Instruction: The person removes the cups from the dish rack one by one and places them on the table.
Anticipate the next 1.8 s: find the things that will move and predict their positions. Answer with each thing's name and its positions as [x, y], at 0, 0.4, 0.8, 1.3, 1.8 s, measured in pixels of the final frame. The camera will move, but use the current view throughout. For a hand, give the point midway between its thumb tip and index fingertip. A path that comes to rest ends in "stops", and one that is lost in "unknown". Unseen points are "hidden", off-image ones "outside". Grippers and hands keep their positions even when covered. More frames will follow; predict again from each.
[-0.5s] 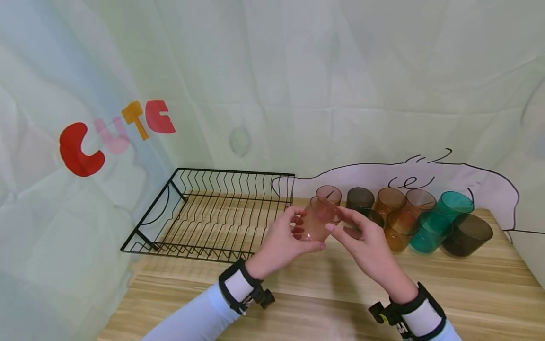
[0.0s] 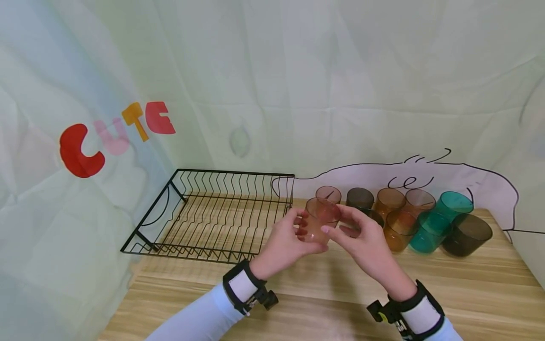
left hand: [309, 230] [310, 232] [309, 234] [299, 228] [289, 220]

